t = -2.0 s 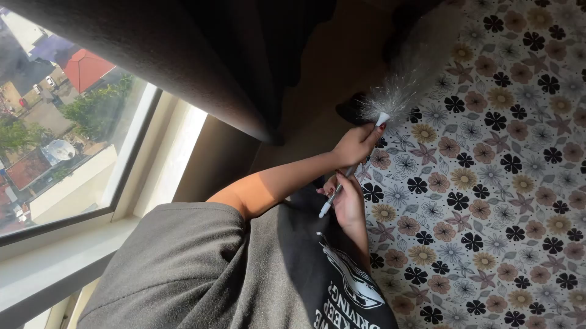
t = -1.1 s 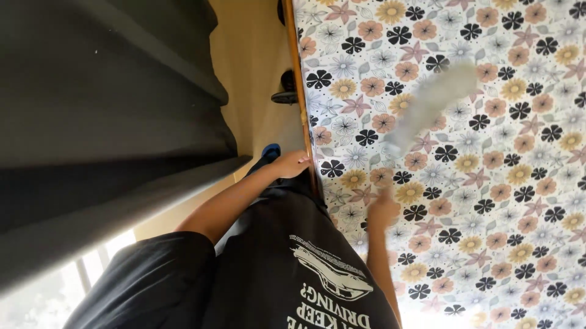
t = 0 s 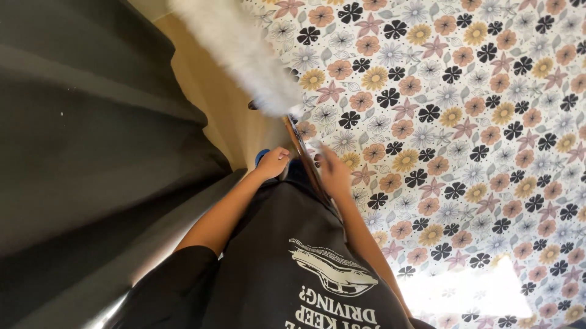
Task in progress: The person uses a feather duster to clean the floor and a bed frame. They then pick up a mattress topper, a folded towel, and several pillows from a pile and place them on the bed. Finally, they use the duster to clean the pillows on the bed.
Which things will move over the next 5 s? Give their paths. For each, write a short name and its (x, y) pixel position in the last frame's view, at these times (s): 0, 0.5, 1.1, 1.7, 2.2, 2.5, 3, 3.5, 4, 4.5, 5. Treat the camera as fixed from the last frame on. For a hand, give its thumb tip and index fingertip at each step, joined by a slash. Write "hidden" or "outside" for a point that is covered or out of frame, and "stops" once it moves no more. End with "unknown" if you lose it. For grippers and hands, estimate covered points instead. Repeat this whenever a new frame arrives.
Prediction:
grey feather duster: (256, 78) (485, 196) (367, 99) (216, 143) (195, 177) (198, 194) (223, 170) (199, 180) (207, 166) (213, 178) (195, 192)
left hand: (287, 156)/(287, 152) (303, 156)/(305, 152) (291, 168)/(291, 166) (255, 171)/(256, 163) (234, 184)/(225, 182) (176, 178)/(169, 168) (156, 159)/(163, 144) (185, 155)/(170, 144) (177, 158)/(162, 144) (179, 176)/(171, 161) (181, 174)/(172, 164)
right hand: (320, 158)/(321, 144) (419, 215)/(416, 211) (374, 186)/(368, 196) (296, 196)/(288, 185) (266, 239)/(255, 225) (286, 255)/(273, 236) (286, 254)/(271, 236) (284, 257)/(269, 238) (282, 250)/(268, 231) (284, 258)/(270, 245) (281, 260)/(267, 245)

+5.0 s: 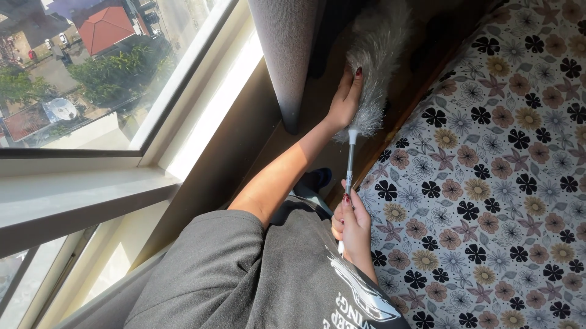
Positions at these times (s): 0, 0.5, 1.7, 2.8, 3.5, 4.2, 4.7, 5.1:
grey feather duster: (369, 94) (396, 93) (357, 93) (546, 269) (548, 155) (490, 99) (523, 230) (535, 112)
left hand: (360, 76)/(348, 65) (352, 66)/(344, 49) (353, 70)/(349, 67) (376, 112)/(379, 105) (398, 111)/(397, 109) (430, 132)/(433, 119) (432, 143)/(434, 136) (420, 148)/(423, 144)
right hand: (346, 200)/(343, 182) (353, 194)/(350, 175) (348, 204)/(343, 184) (464, 258)/(463, 257) (453, 204)/(459, 201) (445, 162)/(449, 160) (457, 219)/(460, 221) (480, 176)/(483, 170)

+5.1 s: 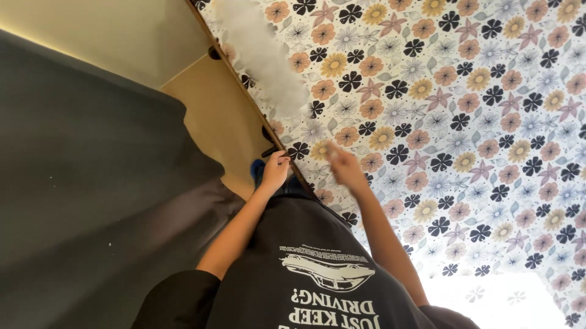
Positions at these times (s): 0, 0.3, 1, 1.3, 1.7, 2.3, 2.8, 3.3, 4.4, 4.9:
grey feather duster: (273, 73) (490, 93) (243, 7) (423, 32) (200, 26) (301, 10) outside outside outside (344, 281)
left hand: (287, 160)/(283, 152) (296, 142)/(294, 134) (242, 97)/(244, 92) (244, 80)/(247, 74) (231, 95)/(234, 92) (249, 106)/(253, 103) (250, 99)/(252, 97) (232, 76)/(235, 74) (239, 1)/outside (280, 88)/(294, 70)
right hand: (327, 156)/(323, 143) (429, 145)/(431, 137) (286, 110)/(289, 95) (373, 79)/(376, 77) (282, 86)/(277, 73) (296, 97)/(301, 82) (344, 53)/(347, 49) (288, 40)/(286, 41) (237, 76)/(245, 59) (308, 235)/(316, 237)

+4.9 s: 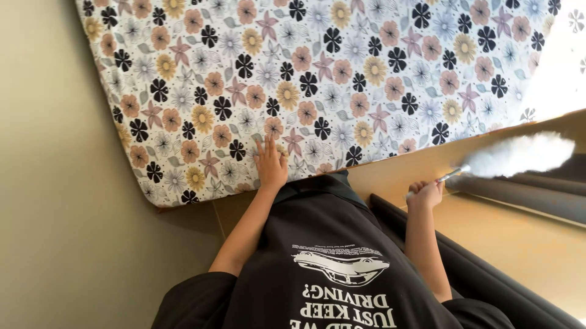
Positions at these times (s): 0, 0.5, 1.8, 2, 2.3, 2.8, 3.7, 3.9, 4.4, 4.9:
grey feather duster: (504, 160) (296, 91) (293, 121) (409, 59) outside (401, 40) outside (475, 80) outside (566, 13)
left hand: (284, 155)/(271, 136) (323, 158)/(313, 138) (344, 147)/(328, 130) (393, 142)/(380, 123) (429, 137)/(418, 116) (420, 149)/(408, 121) (466, 133)/(453, 111) (493, 140)/(480, 117) (503, 122)/(481, 103) (527, 101)/(508, 87)
right hand: (434, 177)/(439, 170) (352, 158)/(347, 144) (374, 152)/(361, 145) (461, 131)/(448, 118) (582, 140)/outside (438, 133)/(428, 120) (556, 123)/(549, 118) (538, 141)/(527, 130) outside outside

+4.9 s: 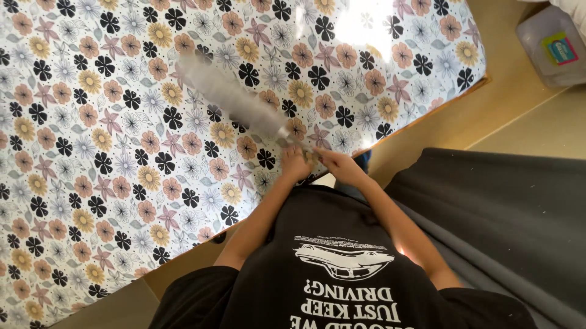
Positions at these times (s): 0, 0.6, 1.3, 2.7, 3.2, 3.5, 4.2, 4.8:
grey feather duster: (245, 105) (520, 8) (389, 61) outside outside outside outside outside
left hand: (311, 155)/(296, 143) (373, 128)/(355, 106) (390, 127)/(379, 99) outside outside outside outside outside
right hand: (322, 155)/(316, 143) (483, 86)/(482, 78) (460, 103)/(455, 87) outside outside outside outside outside

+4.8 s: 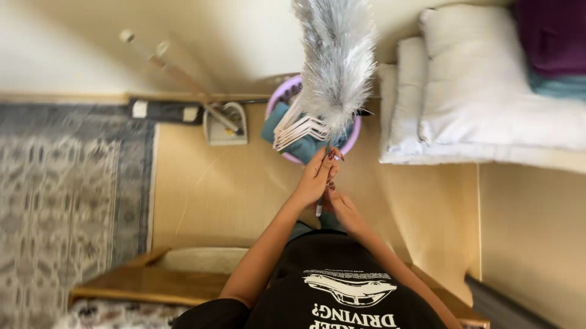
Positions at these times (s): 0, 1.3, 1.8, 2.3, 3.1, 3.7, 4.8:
grey feather duster: (335, 87) (444, 54) (336, 104) (313, 103) (315, 100) (313, 103) (354, 78)
left hand: (332, 156)/(341, 159) (396, 109)/(398, 113) (318, 154)/(318, 158) (303, 139)/(304, 144) (306, 142)/(301, 141) (304, 141)/(297, 135) (435, 93)/(437, 99)
right hand: (334, 187)/(316, 192) (427, 149)/(415, 151) (336, 161)/(333, 159) (329, 142)/(327, 142) (345, 148)/(343, 149) (347, 159)/(344, 159) (482, 150)/(478, 145)

